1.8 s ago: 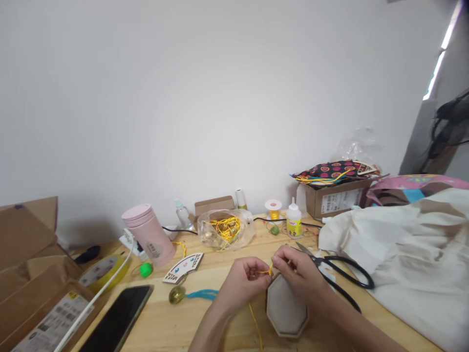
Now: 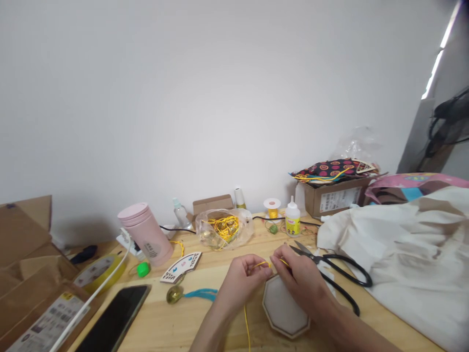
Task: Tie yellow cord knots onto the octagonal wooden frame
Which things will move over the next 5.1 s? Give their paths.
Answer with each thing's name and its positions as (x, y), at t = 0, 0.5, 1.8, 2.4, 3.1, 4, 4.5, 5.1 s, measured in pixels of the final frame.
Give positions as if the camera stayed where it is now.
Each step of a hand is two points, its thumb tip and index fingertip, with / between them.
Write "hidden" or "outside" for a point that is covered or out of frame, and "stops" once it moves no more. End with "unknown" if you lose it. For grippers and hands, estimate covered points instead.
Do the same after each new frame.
octagonal wooden frame with white panel: (286, 306) (279, 303) (278, 300) (280, 303) (278, 298) (277, 300) (278, 300) (281, 302)
left hand: (276, 269)/(273, 269) (273, 267)/(266, 270) (270, 266)/(267, 265) (266, 265)/(268, 267) (266, 262)/(266, 269) (263, 255)/(259, 272) (264, 256)/(259, 270) (266, 257)/(257, 270)
right hand: (275, 257)/(276, 264) (276, 254)/(276, 265) (269, 264)/(267, 269) (271, 266)/(270, 272) (273, 263)/(272, 268) (269, 275)/(272, 270) (264, 276)/(270, 272) (278, 262)/(276, 267)

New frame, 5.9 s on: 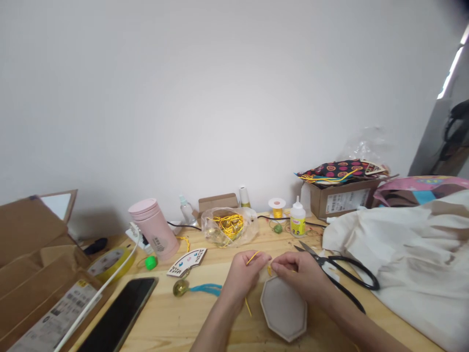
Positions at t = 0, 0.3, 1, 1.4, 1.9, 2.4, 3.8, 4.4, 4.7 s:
octagonal wooden frame with white panel: (284, 308) (280, 296) (283, 301) (282, 302) (285, 305) (286, 308) (277, 293) (287, 300) (294, 311)
yellow cord: (268, 266) (269, 261) (269, 263) (268, 264) (269, 265) (269, 267) (273, 262) (279, 263) (279, 265)
left hand: (269, 252)/(267, 266) (257, 245)/(264, 261) (265, 263)/(272, 262) (267, 263)/(268, 266) (268, 265)/(270, 268) (270, 267)/(271, 270) (273, 261)/(272, 263) (279, 263)/(278, 264) (279, 262)/(280, 263)
right hand: (273, 263)/(271, 271) (276, 262)/(273, 260) (276, 259)/(269, 267) (275, 260)/(270, 269) (275, 261)/(269, 268) (275, 261)/(270, 268) (283, 252)/(287, 266) (283, 250)/(282, 262) (282, 252)/(279, 261)

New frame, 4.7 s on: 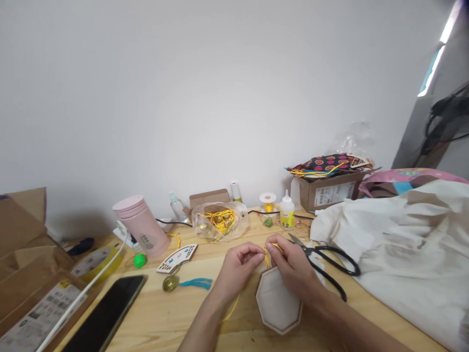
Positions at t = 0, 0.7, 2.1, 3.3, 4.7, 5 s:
octagonal wooden frame with white panel: (279, 300) (278, 301) (271, 292) (271, 296) (274, 307) (271, 302)
left hand: (266, 254)/(268, 256) (259, 249)/(259, 256) (264, 260)/(262, 257) (266, 262)/(265, 260) (267, 267)/(271, 262) (263, 261)/(263, 263)
right hand: (269, 244)/(266, 254) (266, 249)/(263, 256) (262, 250)/(261, 243) (263, 245)/(273, 243) (260, 256)/(263, 250) (262, 257)/(256, 249)

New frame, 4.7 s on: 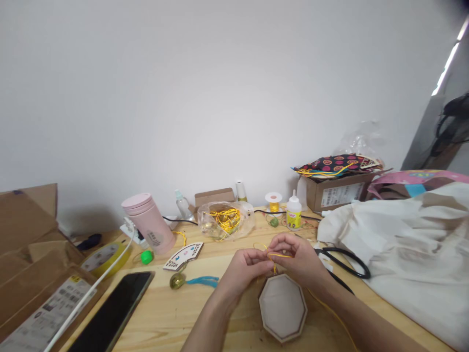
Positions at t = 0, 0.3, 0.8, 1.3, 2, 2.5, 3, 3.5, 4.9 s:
octagonal wooden frame with white panel: (283, 307) (281, 302) (277, 295) (273, 291) (272, 290) (273, 289) (274, 286) (274, 292) (276, 291)
left hand: (276, 266)/(279, 262) (272, 260)/(271, 263) (269, 257)/(270, 259) (267, 253)/(267, 254) (265, 251)/(266, 254) (264, 247)/(264, 253) (268, 252)/(271, 256) (266, 257)/(270, 260) (271, 257)/(271, 259)
right hand: (268, 256)/(271, 249) (270, 257)/(264, 249) (272, 248)/(274, 256) (273, 249)/(273, 254) (267, 254)/(267, 251) (269, 256)/(271, 249) (271, 252)/(273, 248) (273, 257)/(273, 250) (276, 255)/(275, 258)

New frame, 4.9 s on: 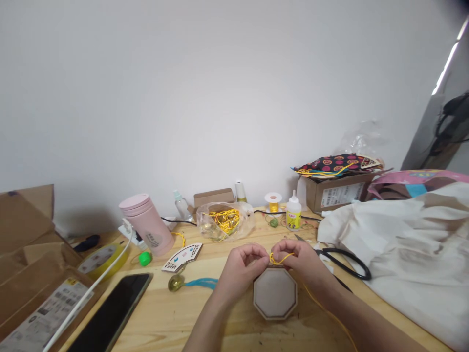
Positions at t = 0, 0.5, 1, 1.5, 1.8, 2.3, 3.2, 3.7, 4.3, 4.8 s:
octagonal wooden frame with white panel: (276, 293) (275, 296) (275, 292) (275, 294) (274, 291) (272, 288) (274, 291) (276, 299) (278, 302) (277, 303)
yellow cord: (273, 259) (272, 261) (271, 260) (271, 261) (268, 258) (265, 254) (262, 257) (264, 263) (273, 268) (275, 271)
left hand: (271, 258)/(270, 261) (272, 259)/(270, 262) (270, 257)/(269, 259) (270, 257)/(268, 260) (267, 254)/(266, 257) (262, 249)/(261, 253) (259, 253)/(257, 256) (262, 258)/(260, 262) (272, 264)/(277, 262) unknown
right hand: (276, 257)/(275, 260) (272, 256)/(274, 261) (273, 256)/(276, 261) (270, 253)/(273, 260) (271, 250)/(271, 252) (273, 263)/(270, 266) (266, 254)/(260, 254) (271, 254)/(267, 260) (266, 254)/(265, 257) (270, 251)/(269, 257)

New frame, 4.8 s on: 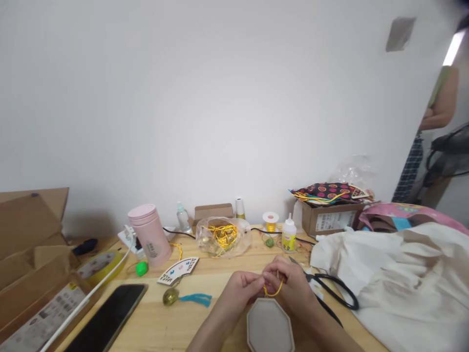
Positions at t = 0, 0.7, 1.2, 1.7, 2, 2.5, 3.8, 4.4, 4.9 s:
octagonal wooden frame with white panel: (270, 328) (269, 326) (262, 305) (267, 311) (265, 306) (272, 303) (261, 305) (278, 315) (282, 315)
yellow cord: (270, 293) (267, 291) (256, 279) (258, 286) (257, 283) (261, 282) (254, 274) (255, 278) (261, 284)
right hand: (266, 273)/(264, 279) (265, 276)/(263, 276) (263, 279)/(264, 289) (268, 269)/(269, 283) (270, 268)/(273, 284) (271, 262)/(270, 277) (257, 272)/(254, 267) (260, 279)/(262, 286) (263, 284)/(264, 293)

